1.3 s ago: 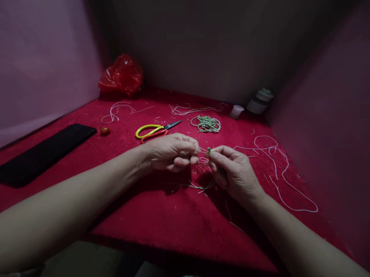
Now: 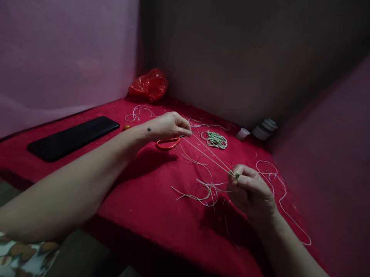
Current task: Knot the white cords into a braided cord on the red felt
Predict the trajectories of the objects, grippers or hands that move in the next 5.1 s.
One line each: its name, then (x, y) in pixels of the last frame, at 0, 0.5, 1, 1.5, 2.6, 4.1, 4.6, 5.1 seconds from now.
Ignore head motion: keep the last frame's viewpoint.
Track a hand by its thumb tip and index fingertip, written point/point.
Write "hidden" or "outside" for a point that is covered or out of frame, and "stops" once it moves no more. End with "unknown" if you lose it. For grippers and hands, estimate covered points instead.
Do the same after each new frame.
white cords with green braided knot: (236, 175) (229, 170) (230, 168) (234, 169) (226, 173) (224, 176) (224, 175) (223, 173)
left hand: (191, 136)/(188, 139) (180, 129)/(183, 123) (198, 169)/(194, 169) (192, 160)/(193, 164) (178, 114)/(178, 105) (215, 179)/(217, 173) (211, 172)/(218, 169) (205, 169)/(214, 165)
right hand: (238, 178)/(237, 182) (230, 172)/(232, 177) (231, 171)/(232, 176) (235, 172)/(234, 175) (228, 175)/(228, 179) (226, 177)/(226, 180) (225, 176)/(225, 179) (224, 174)/(224, 177)

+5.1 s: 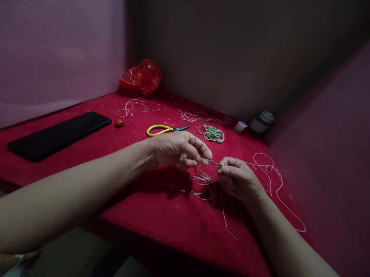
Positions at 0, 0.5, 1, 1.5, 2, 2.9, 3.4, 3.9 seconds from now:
left hand: (200, 163)/(210, 159) (206, 165)/(210, 159) (207, 153)/(207, 153) (215, 134)/(216, 138) (225, 134)/(231, 139) (276, 99)/(284, 103) (290, 141)/(294, 148) (269, 156)/(288, 158)

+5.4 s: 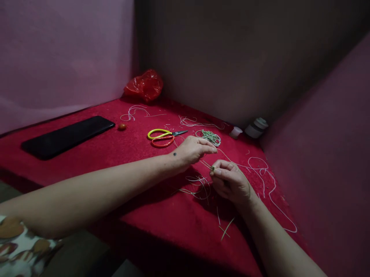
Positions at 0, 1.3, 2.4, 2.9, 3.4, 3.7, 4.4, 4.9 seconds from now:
white cords with green braided knot: (212, 168) (214, 169) (218, 166) (216, 167) (212, 169) (212, 169) (213, 162) (212, 161)
left hand: (219, 151)/(218, 153) (223, 143)/(223, 146) (212, 154)/(207, 160) (219, 156)/(213, 171) (221, 151)/(213, 169) (214, 159)/(211, 164) (215, 155)/(217, 158) (214, 155)/(216, 158)
right hand: (214, 169)/(213, 173) (215, 171)/(216, 174) (220, 168)/(219, 171) (219, 168)/(218, 172) (214, 170)/(214, 174) (214, 169)/(214, 173) (215, 164)/(214, 166) (215, 162)/(214, 165)

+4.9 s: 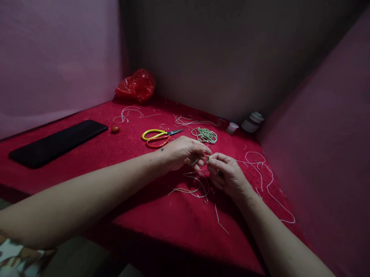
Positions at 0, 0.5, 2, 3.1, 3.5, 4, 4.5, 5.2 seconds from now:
white cords with green braided knot: (207, 158) (205, 161) (202, 165) (200, 165) (199, 169) (204, 162) (204, 162) (209, 161)
left hand: (209, 152)/(211, 155) (209, 155)/(208, 158) (211, 161)/(204, 164) (208, 157)/(199, 167) (201, 168)/(198, 168) (207, 159)/(204, 158) (208, 158)/(205, 160) (211, 156)/(209, 158)
right hand: (210, 159)/(209, 163) (207, 162)/(208, 166) (204, 166)/(204, 169) (204, 165)/(206, 170) (201, 169)/(204, 174) (207, 163)/(207, 168) (207, 162)/(206, 166) (211, 163)/(210, 166)

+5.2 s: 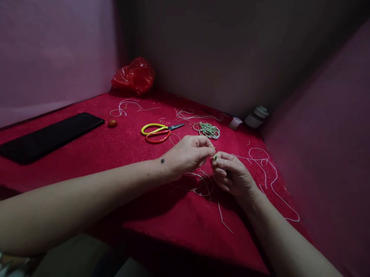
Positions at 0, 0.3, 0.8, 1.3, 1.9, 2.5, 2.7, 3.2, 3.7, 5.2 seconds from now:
white cords with green braided knot: (214, 158) (209, 161) (205, 163) (208, 159) (214, 160) (213, 159) (214, 156) (220, 154) (213, 156) (211, 165)
left hand: (215, 152)/(213, 155) (212, 158)/(211, 159) (209, 162)/(207, 161) (211, 157)/(209, 157) (219, 155)/(216, 154) (216, 152)/(212, 152) (214, 154)/(213, 151) (220, 155)/(217, 159) (213, 150)/(210, 157) (212, 151)/(209, 159)
right hand: (216, 160)/(215, 163) (211, 163)/(212, 166) (208, 164)/(209, 169) (211, 160)/(212, 165) (217, 156)/(216, 163) (218, 150)/(215, 159) (221, 148)/(215, 156) (225, 147)/(220, 154) (221, 150)/(214, 156) (219, 152)/(221, 158)

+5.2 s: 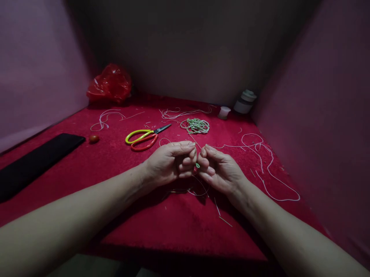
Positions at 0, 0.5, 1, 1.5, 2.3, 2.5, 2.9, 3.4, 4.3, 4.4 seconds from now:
white cords with green braided knot: (197, 164) (198, 168) (194, 151) (193, 154) (195, 155) (195, 154) (193, 156) (177, 130) (180, 137) (181, 140)
left hand: (196, 149)/(193, 158) (200, 155)/(197, 165) (195, 155)/(194, 145) (196, 153)/(194, 153) (198, 151)/(194, 156) (198, 150)/(193, 155) (194, 150)/(191, 154) (179, 130)/(175, 132) (181, 133)/(180, 137) (183, 134)/(181, 139)
right hand: (205, 148)/(207, 155) (202, 152)/(206, 160) (210, 143)/(207, 147) (209, 142)/(202, 145) (195, 158)/(198, 159) (196, 160)/(199, 158) (195, 159)/(196, 157) (186, 190)/(178, 193) (179, 141)/(180, 143) (180, 141)/(182, 145)

